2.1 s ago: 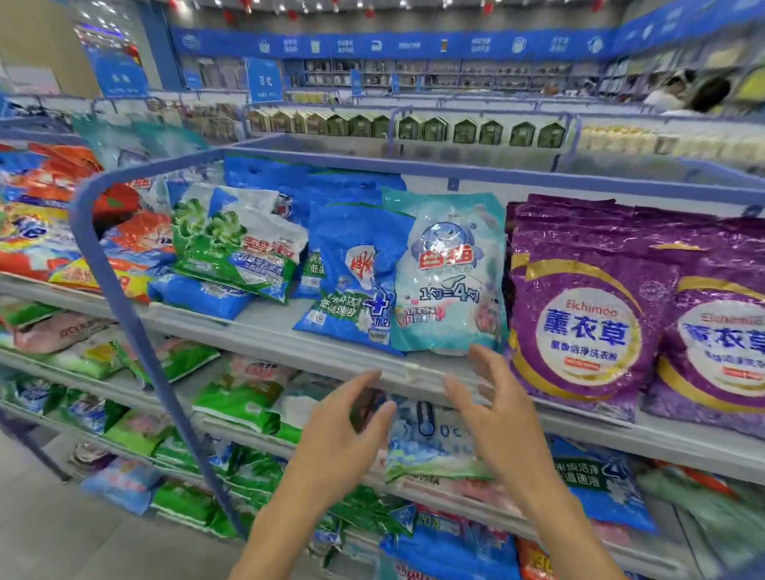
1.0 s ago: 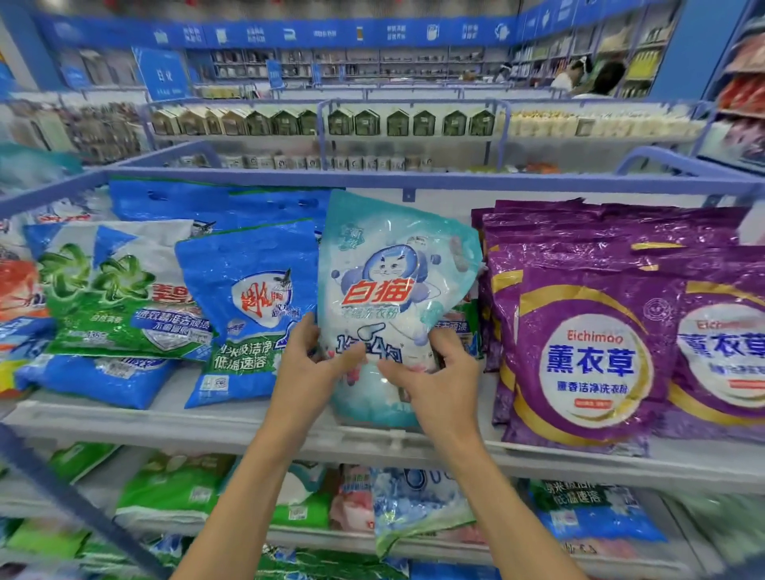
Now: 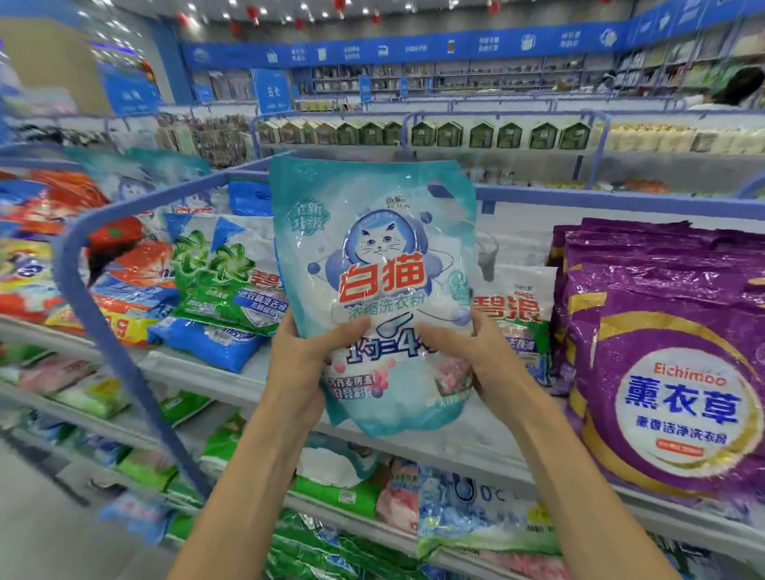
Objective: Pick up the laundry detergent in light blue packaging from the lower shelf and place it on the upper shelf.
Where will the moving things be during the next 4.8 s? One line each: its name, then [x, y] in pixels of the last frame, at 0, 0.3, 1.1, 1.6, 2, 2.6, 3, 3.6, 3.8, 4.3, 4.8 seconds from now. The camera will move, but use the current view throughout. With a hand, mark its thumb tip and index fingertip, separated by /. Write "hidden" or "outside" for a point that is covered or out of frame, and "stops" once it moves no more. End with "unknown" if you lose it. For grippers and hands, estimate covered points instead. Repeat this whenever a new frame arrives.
light blue White Cat detergent pouch: [380, 293] [352, 328] outside outside outside [25, 204] [142, 196] [148, 210] [140, 207] [137, 215] [136, 214]
orange OMO detergent bag with yellow price strip: [126, 293] [126, 293] [126, 293] [126, 293] [126, 293] [126, 293] [126, 293] [126, 293] [107, 305] [73, 294] outside
left hand: [370, 334]/[347, 295] [319, 348]/[308, 327] outside outside outside outside/[19, 206] [126, 210]/[130, 200] [135, 216]/[136, 210] [128, 209]/[124, 198] [124, 212]/[123, 205] [126, 216]/[123, 209]
right hand: [413, 334]/[420, 304] [381, 362]/[377, 342] [56, 463]/[75, 452] outside outside [56, 218]/[58, 218] [155, 211]/[156, 205] [127, 282]/[173, 284] [112, 292]/[133, 291] [102, 265]/[97, 248] [14, 227]/outside

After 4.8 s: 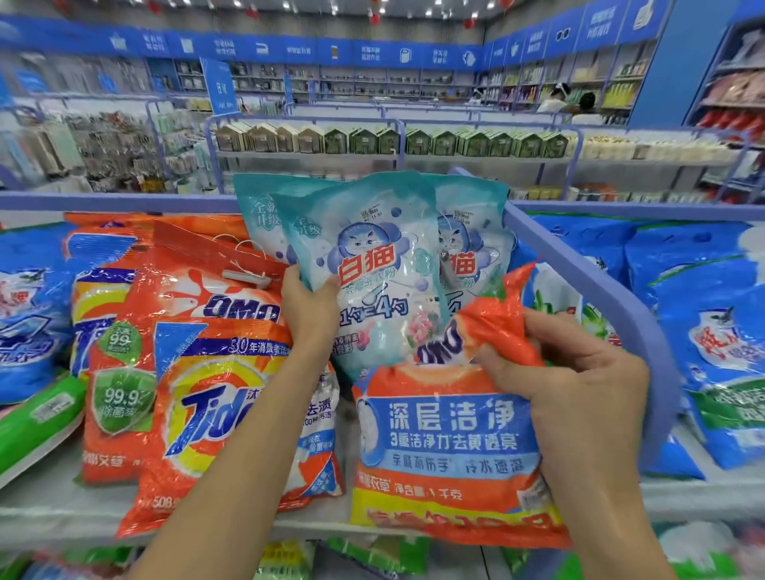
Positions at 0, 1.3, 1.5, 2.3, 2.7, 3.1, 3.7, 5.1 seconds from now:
light blue White Cat detergent pouch: [368, 273] [377, 245] [377, 245] [377, 245] [430, 265] [442, 267] [442, 266] [455, 267]
orange OMO detergent bag with yellow price strip: [452, 419] [428, 379] [426, 390] [421, 391] [425, 392] [433, 396] [430, 399] [423, 366]
left hand: [338, 276]/[323, 266] [359, 320]/[366, 309] [326, 289]/[360, 304] [354, 278]/[370, 299] [363, 277]/[388, 293] [405, 284]/[398, 268] [404, 268]/[398, 261] [407, 413]/[367, 335]
right hand: [472, 343]/[494, 309] [474, 359]/[474, 344] [478, 356]/[471, 364] [467, 334]/[461, 343] [481, 316]/[484, 323] [485, 306]/[504, 270] [463, 303]/[479, 295] [449, 404]/[467, 383]

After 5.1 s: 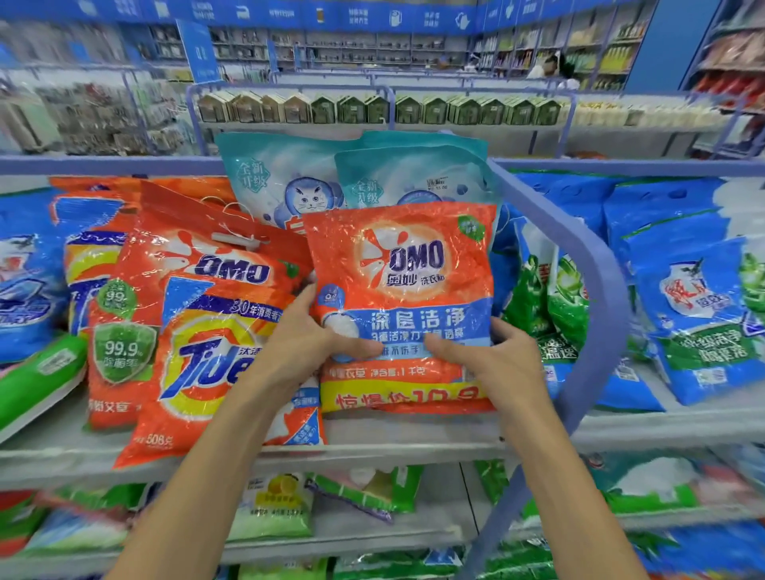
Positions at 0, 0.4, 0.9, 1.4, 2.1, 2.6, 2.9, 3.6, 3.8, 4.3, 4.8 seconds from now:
orange OMO detergent bag with yellow price strip: [403, 309] [350, 297] outside outside outside outside outside outside outside outside outside
left hand: [390, 354]/[354, 289] [339, 359]/[282, 300] outside unknown
right hand: [429, 346]/[447, 328] [395, 317]/[397, 310] outside outside outside outside outside outside outside outside outside

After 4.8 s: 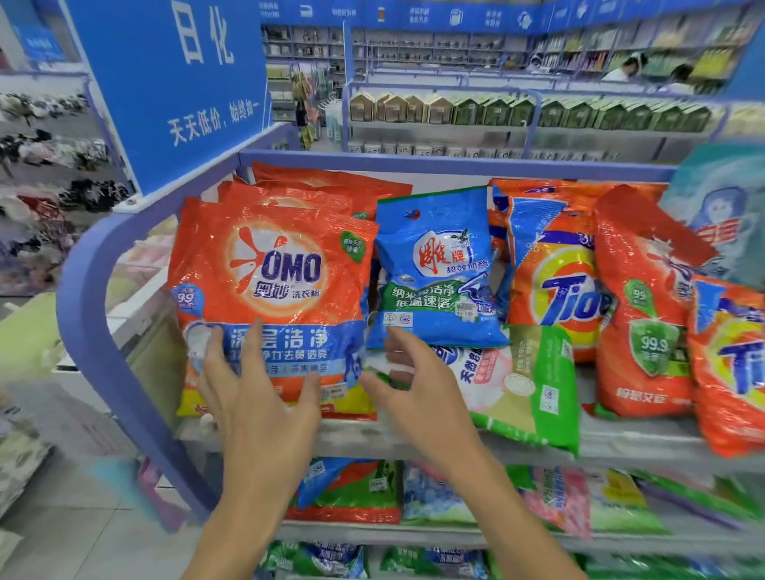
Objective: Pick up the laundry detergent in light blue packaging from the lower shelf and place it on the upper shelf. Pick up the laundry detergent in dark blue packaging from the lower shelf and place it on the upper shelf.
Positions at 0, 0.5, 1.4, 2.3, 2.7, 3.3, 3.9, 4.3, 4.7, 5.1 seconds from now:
dark blue Diao detergent bag: [438, 269] [453, 270] [510, 269] outside outside outside outside outside outside outside
left hand: [314, 371]/[250, 322] [430, 309]/[385, 292] [494, 300]/[479, 291] outside outside outside outside outside outside outside
right hand: [359, 373]/[381, 323] [479, 326]/[496, 320] [547, 297]/[525, 268] outside outside outside outside outside outside outside

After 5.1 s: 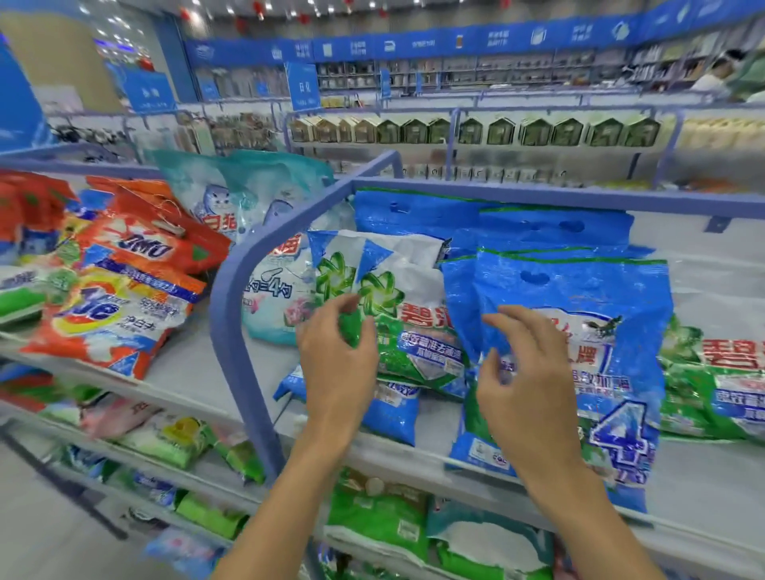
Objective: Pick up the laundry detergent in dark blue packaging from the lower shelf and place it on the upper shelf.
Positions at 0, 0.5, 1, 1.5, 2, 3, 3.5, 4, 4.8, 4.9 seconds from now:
green and white Ariel detergent bag: [409, 321] [395, 311] [424, 321] [756, 386] [723, 380] [722, 389] [717, 377] [735, 379] stops
green and white Ariel detergent bag: [341, 269] [341, 269] [341, 269] [341, 269] [341, 269] [341, 269] [341, 269] [341, 269] [376, 279] [377, 279]
left hand: [373, 315]/[358, 294] [388, 327]/[355, 293] [353, 279]/[398, 299] [715, 329]/[750, 358] [665, 350]/[650, 341] outside/[652, 358] [732, 461]/[662, 361] [685, 418]/[650, 367] [358, 313]/[334, 300] [360, 311]/[339, 300]
right hand: [494, 357]/[488, 319] [411, 330]/[427, 320] [475, 346]/[485, 321] outside outside [746, 477]/outside [761, 464]/outside [745, 418]/[742, 376] [374, 320]/[415, 305] [375, 320]/[405, 308]

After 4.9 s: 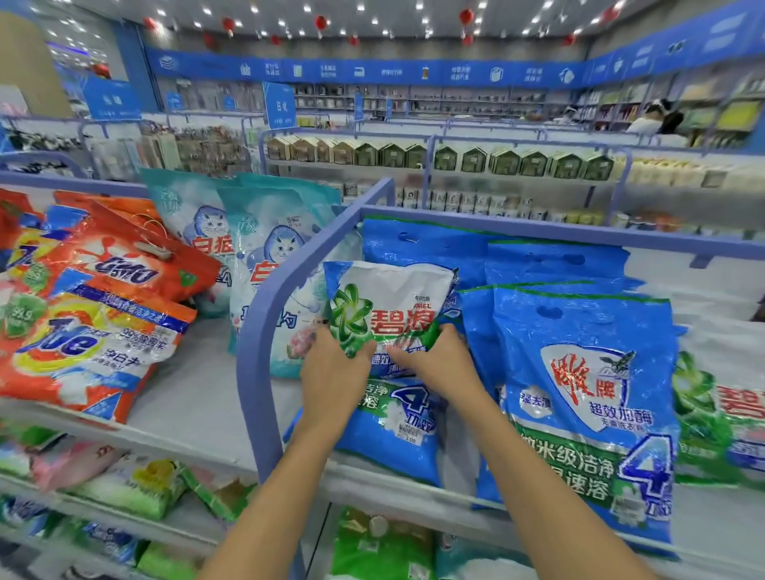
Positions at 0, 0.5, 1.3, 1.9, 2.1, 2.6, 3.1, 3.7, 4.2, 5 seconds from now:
green and white Ariel detergent bag: [387, 309] [453, 335] outside [758, 445] [758, 443] [746, 438] stops
dark blue Diao detergent bag: [392, 419] [392, 419] [392, 419] [392, 419] [392, 419] [392, 419] [395, 382] [392, 317] [414, 302] [411, 303]
left hand: [373, 343]/[349, 331] [410, 318]/[410, 319] outside [764, 475]/[729, 437] [748, 483]/[715, 429] [610, 458]/[607, 439] [367, 366]/[337, 372] [362, 269]/[352, 268] [369, 238]/[365, 255] [402, 377]/[367, 311]
right hand: [389, 352]/[416, 338] [472, 377]/[492, 333] outside outside outside [717, 480]/[726, 433] [396, 377]/[418, 394] [422, 270]/[428, 278] [463, 245]/[461, 281] [407, 378]/[474, 327]

